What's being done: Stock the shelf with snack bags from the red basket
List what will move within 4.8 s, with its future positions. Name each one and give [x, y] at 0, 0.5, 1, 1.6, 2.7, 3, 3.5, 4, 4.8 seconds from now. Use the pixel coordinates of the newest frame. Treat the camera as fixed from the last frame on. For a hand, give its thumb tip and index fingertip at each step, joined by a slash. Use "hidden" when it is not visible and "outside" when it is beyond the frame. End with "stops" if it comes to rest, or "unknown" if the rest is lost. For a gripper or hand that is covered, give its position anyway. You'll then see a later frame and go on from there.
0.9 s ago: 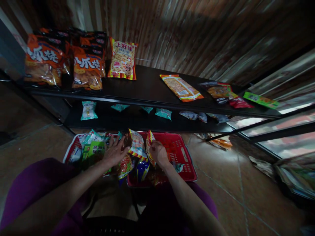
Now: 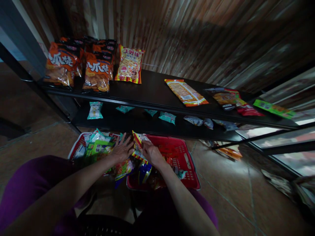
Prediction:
yellow striped prawn cracker bag: [140, 146] [143, 143] [136, 139] [132, 153] [128, 137] [125, 132] [123, 131] [126, 139] [125, 141]
yellow striped prawn cracker bag: [147, 144] [137, 140] stops
left hand: [133, 150]/[134, 141] [134, 147]/[132, 128] [129, 141]/[125, 137] [124, 148]/[129, 145] [120, 122]/[121, 127] [115, 119]/[116, 122] [112, 119]/[113, 121] [115, 126]/[116, 127] [114, 123]/[112, 124]
right hand: [145, 149]/[144, 152] [154, 143]/[155, 146] [153, 130]/[145, 136] [142, 141]/[139, 140] [136, 136]/[132, 134] [133, 141]/[134, 136] [130, 142]/[130, 142] [121, 156]/[125, 157] [121, 158]/[125, 161]

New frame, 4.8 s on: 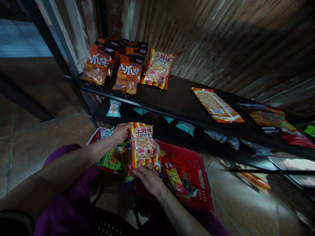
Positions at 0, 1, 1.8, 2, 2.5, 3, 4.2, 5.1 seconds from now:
yellow striped prawn cracker bag: [143, 146] [148, 142] [146, 138] [143, 139] [147, 142] [145, 138] [156, 144] [149, 144]
left hand: [133, 125]/[132, 126] [142, 135]/[143, 136] [141, 139]/[142, 139] [139, 139]/[140, 141] [140, 141]/[142, 141] [143, 142]/[144, 139] [143, 149]/[141, 149] [142, 160]/[141, 155]
right hand: [138, 163]/[141, 166] [141, 158]/[141, 159] [140, 156]/[142, 160] [140, 155]/[143, 158] [144, 153]/[148, 153] [141, 158]/[141, 156] [164, 142]/[161, 142] [168, 140]/[161, 141]

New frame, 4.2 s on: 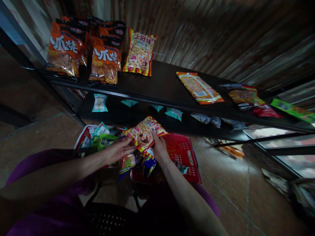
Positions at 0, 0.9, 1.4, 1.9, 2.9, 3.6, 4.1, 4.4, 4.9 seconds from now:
yellow striped prawn cracker bag: [145, 134] [138, 135] [140, 138] [142, 135] [140, 135] [142, 132] [142, 136] [143, 137] [136, 138]
left hand: [132, 140]/[131, 140] [134, 151]/[133, 147] [136, 157]/[135, 152] [135, 152]/[134, 147] [135, 152]/[132, 150] [128, 147]/[135, 131] [132, 152]/[138, 133] [137, 150]/[137, 134] [139, 144]/[133, 133]
right hand: [153, 130]/[151, 131] [157, 128]/[151, 130] [160, 128]/[156, 131] [161, 126]/[159, 129] [159, 127]/[158, 130] [158, 128]/[156, 129] [160, 125]/[153, 128] [163, 127]/[153, 128] [155, 132]/[146, 128]

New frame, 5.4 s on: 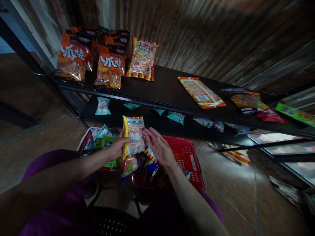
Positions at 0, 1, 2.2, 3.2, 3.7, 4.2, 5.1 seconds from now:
yellow striped prawn cracker bag: [133, 135] [132, 130] [131, 134] [129, 134] [129, 140] [127, 140] [130, 136]
left hand: [133, 142]/[132, 128] [125, 123]/[130, 123] [117, 120]/[121, 118] [117, 117]/[118, 119] [121, 126]/[122, 125] [121, 123]/[121, 124] [129, 134]/[127, 124]
right hand: [158, 137]/[152, 130] [138, 145]/[142, 144] [134, 152]/[137, 150] [144, 147]/[147, 148] [145, 152]/[152, 156] [142, 153]/[149, 156] [138, 154]/[142, 159]

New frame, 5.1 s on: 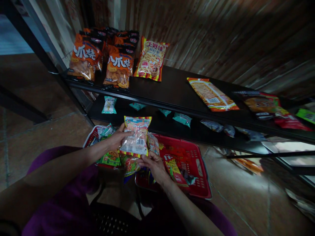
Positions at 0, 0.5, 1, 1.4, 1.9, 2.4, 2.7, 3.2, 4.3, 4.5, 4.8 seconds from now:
yellow striped prawn cracker bag: [136, 136] [139, 139] [140, 147] [141, 148] [149, 143] [146, 137] [146, 136] [149, 139] [143, 143] [141, 143] [140, 144]
left hand: [135, 133]/[133, 124] [137, 136]/[136, 125] [138, 145]/[139, 135] [139, 147]/[140, 137] [139, 151]/[140, 146] [138, 146]/[139, 141] [138, 146]/[138, 140] [140, 146]/[141, 140] [139, 135]/[139, 135] stops
right hand: [143, 155]/[147, 160] [157, 143]/[151, 147] [159, 140]/[157, 141] [158, 138]/[159, 142] [166, 134]/[165, 138] [156, 140]/[156, 139] [158, 138]/[158, 139] [156, 139]/[156, 137] [150, 141]/[149, 139] [150, 142]/[152, 135] [151, 144]/[148, 138]

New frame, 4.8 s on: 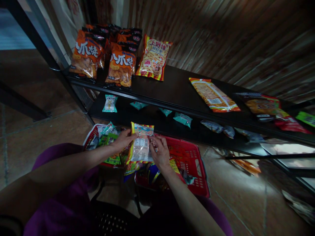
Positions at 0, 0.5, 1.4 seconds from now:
yellow striped prawn cracker bag: [141, 143] [145, 138] [151, 137]

